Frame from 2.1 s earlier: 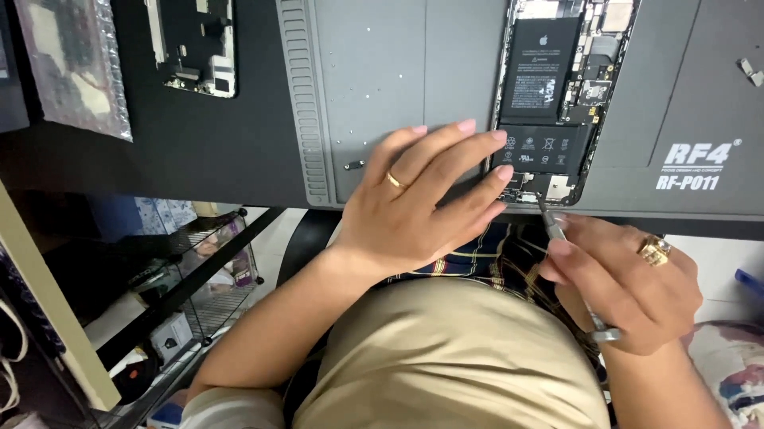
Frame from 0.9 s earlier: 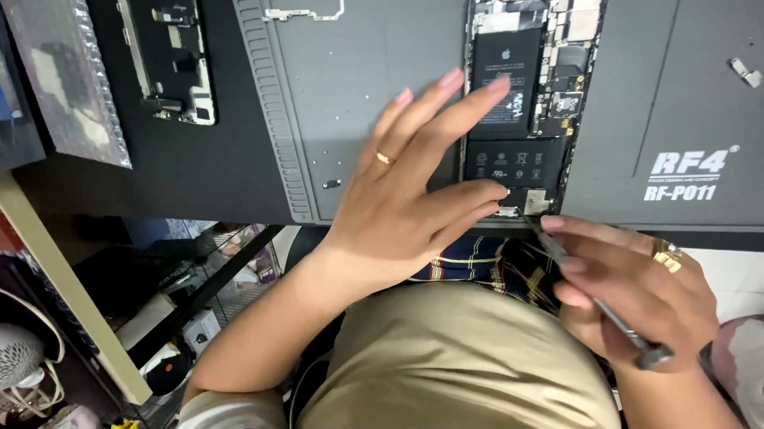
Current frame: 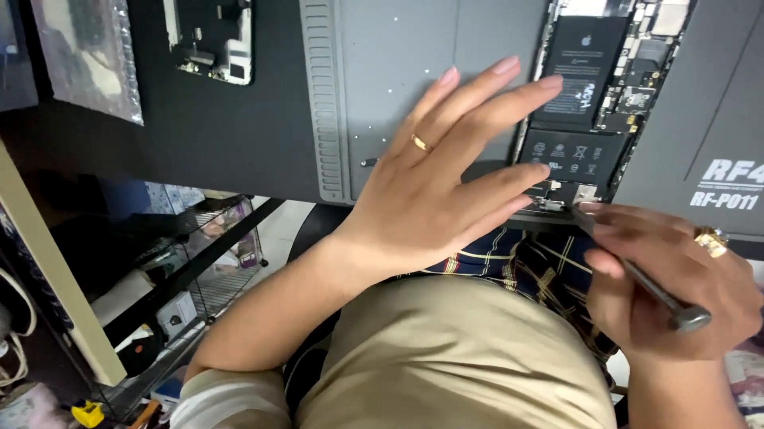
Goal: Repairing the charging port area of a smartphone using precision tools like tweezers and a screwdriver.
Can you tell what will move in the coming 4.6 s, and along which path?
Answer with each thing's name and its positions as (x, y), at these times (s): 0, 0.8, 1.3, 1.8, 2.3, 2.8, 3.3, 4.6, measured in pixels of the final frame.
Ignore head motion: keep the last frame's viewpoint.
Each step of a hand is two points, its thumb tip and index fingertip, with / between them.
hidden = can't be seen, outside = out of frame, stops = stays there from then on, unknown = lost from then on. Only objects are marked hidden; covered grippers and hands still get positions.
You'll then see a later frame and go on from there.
slim silver screwdriver: (635, 269) (595, 214) (548, 206) (561, 209) (568, 218) (604, 244) (623, 243) outside
opened smartphone with exposed battery: (599, 95) (576, 103) (565, 105) (561, 106) (573, 104) (585, 104) (599, 100) (598, 98)
left hand: (527, 179)/(532, 179) (508, 170)/(503, 164) (502, 176)/(503, 164) (502, 177)/(501, 165) (510, 174)/(502, 169) (512, 187)/(514, 182) (531, 186)/(529, 191) (567, 231)/(597, 204)
right hand: (594, 249)/(604, 239) (597, 237)/(633, 228) (592, 243)/(570, 203) (617, 256)/(581, 211) (610, 266)/(583, 216) (628, 283)/(621, 252) (642, 257)/(643, 254) outside

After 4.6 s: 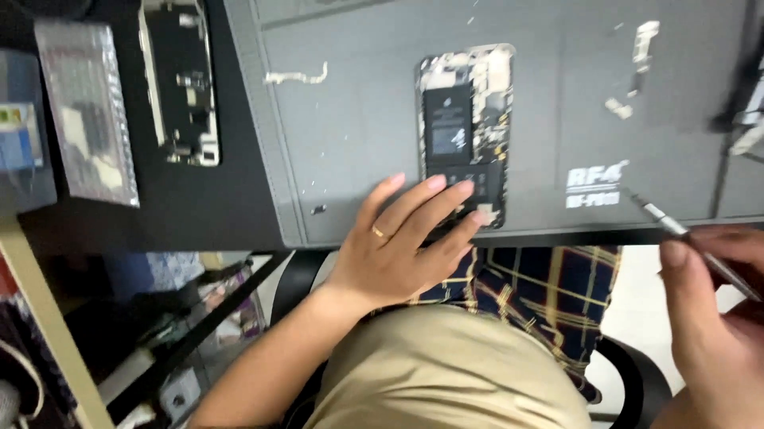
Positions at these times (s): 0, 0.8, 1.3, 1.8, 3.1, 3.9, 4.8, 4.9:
slim silver screwdriver: (698, 248) outside outside outside hidden hidden hidden hidden
dark gray screwdriver with cross-marked cap: hidden outside outside outside (562, 248) hidden (566, 260) (572, 264)
left hand: (472, 239)/(484, 214) (397, 229)/(392, 200) (398, 227)/(391, 200) (394, 224)/(391, 197) (368, 231)/(384, 202) (425, 220)/(424, 215) (445, 228)/(449, 229) (453, 227)/(454, 230)
right hand: (673, 241)/(703, 246) outside outside outside (525, 247)/(548, 233) (518, 263)/(511, 228) (541, 263)/(552, 237) (545, 263)/(557, 239)

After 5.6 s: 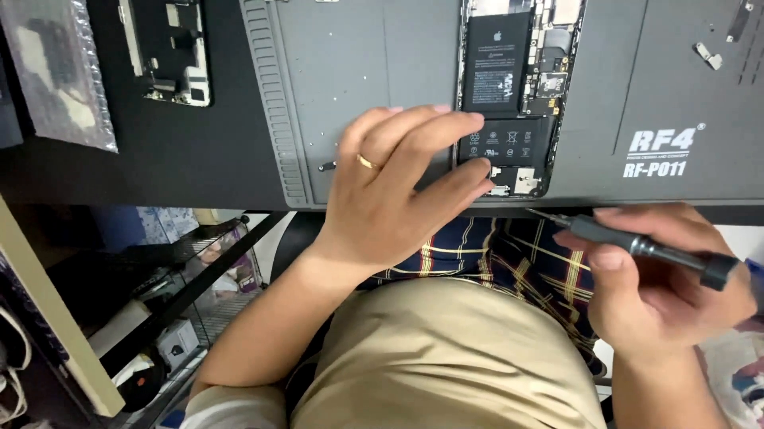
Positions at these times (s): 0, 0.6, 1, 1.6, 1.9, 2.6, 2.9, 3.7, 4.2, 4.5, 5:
dark gray screwdriver with cross-marked cap: (639, 245) (545, 252) (531, 245) (523, 243) (522, 239) (524, 238) (526, 243) (524, 241) (630, 215) (646, 168) (634, 119)
left hand: (485, 167)/(481, 170) (493, 153)/(479, 168) (495, 158)/(489, 155) (495, 159)/(500, 152) (497, 161)/(502, 154) (495, 162)/(504, 153) (495, 161)/(502, 153) (495, 162)/(500, 151) (490, 162)/(492, 149) (489, 155)/(488, 156) (486, 167)/(493, 153)
right hand: (604, 239)/(610, 219) (527, 244)/(536, 223) (516, 237)/(519, 217) (511, 241)/(514, 233) (509, 246)/(517, 228) (515, 236)/(514, 231) (511, 249)/(520, 232) (508, 240)/(517, 224) (600, 213)/(603, 183) (608, 169)/(605, 149) (611, 111)/(594, 117)

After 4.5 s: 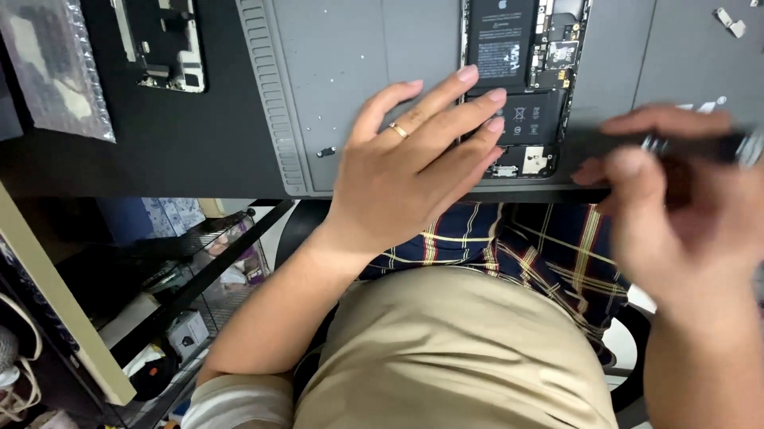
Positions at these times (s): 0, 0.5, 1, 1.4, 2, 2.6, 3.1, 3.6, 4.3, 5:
dark gray screwdriver with cross-marked cap: (663, 145) (650, 92) (642, 85) (636, 87) (634, 88) (635, 89) (643, 97) stops
left hand: (494, 135)/(492, 136) (491, 149)/(498, 133) (508, 186)/(504, 129) (509, 185)/(501, 128) (508, 184)/(498, 130) (507, 183)/(500, 129) (497, 189)/(496, 129) (494, 185)/(494, 128) (495, 180)/(484, 139) (494, 151)/(484, 139)
right hand: (621, 146)/(617, 127) (625, 84)/(606, 92) (618, 76)/(595, 95) (619, 79)/(592, 99) (617, 78)/(589, 102) (614, 83)/(585, 108) (621, 85)/(595, 106) (632, 93)/(607, 102) (624, 90)/(603, 101) (623, 91)/(598, 105)

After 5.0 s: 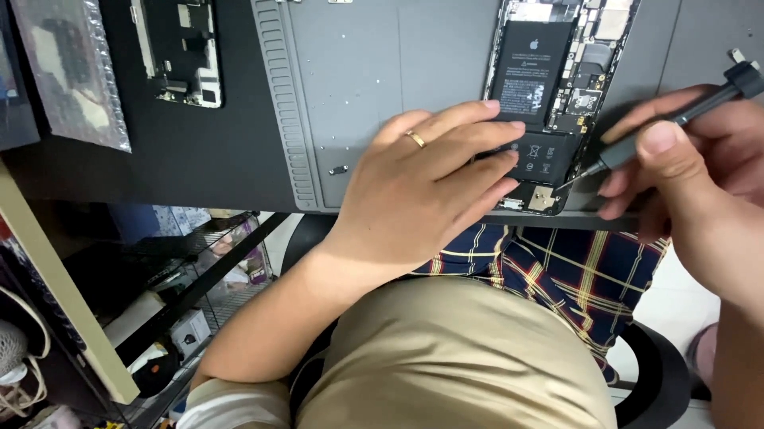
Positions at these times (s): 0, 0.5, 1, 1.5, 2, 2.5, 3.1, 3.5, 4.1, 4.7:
dark gray screwdriver with cross-marked cap: (663, 129) (736, 224) (591, 273) (635, 241) (641, 214) (638, 211) (644, 214) (645, 225) (641, 238) (617, 216)
black and silver phone speaker module: (531, 195) (531, 195) (531, 195) (530, 197) (527, 201) (524, 202) (519, 206) (517, 212) (517, 216) (517, 201)
left hand: (512, 175)/(503, 162) (510, 171)/(507, 161) (511, 164)/(500, 160) (506, 161)/(497, 161) (506, 166)/(493, 164) (462, 179)/(495, 159) (490, 202)/(498, 158) (490, 201)/(498, 164) (487, 203)/(494, 170) (489, 192)/(474, 195)
right hand: (644, 120)/(616, 130) (663, 204)/(632, 214) (561, 230)/(559, 184) (563, 215)/(566, 189) (563, 201)/(565, 192) (558, 201)/(565, 196) (554, 209)/(558, 205) (553, 222)/(554, 221) (549, 226)/(553, 224) (553, 207)/(560, 192)

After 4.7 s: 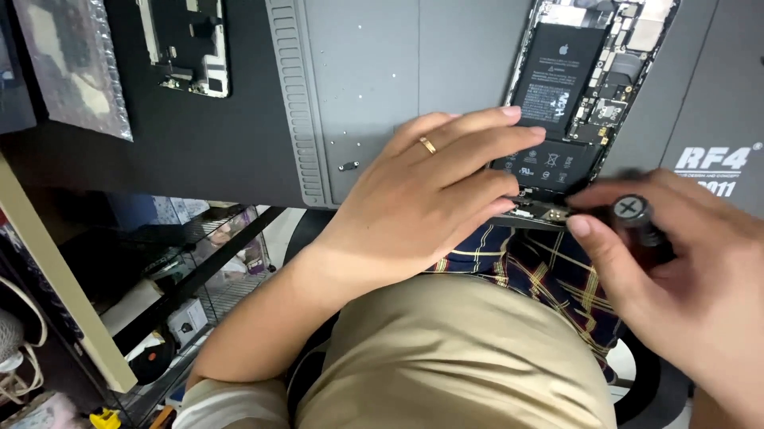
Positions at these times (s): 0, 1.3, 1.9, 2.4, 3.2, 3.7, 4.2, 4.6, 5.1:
dark gray screwdriver with cross-marked cap: (640, 229) (616, 217) (645, 213) (697, 202) outside outside outside hidden hidden
black and silver phone speaker module: (537, 209) (539, 213) (554, 209) (603, 206) outside outside outside outside outside
left hand: (508, 198)/(493, 201) (508, 198)/(492, 207) (510, 201)/(511, 196) (523, 211)/(550, 137) outside outside outside outside outside
right hand: (573, 216)/(580, 201) (582, 202)/(583, 194) (604, 196)/(601, 196) (651, 190)/(643, 186) outside outside outside outside/(733, 415) outside

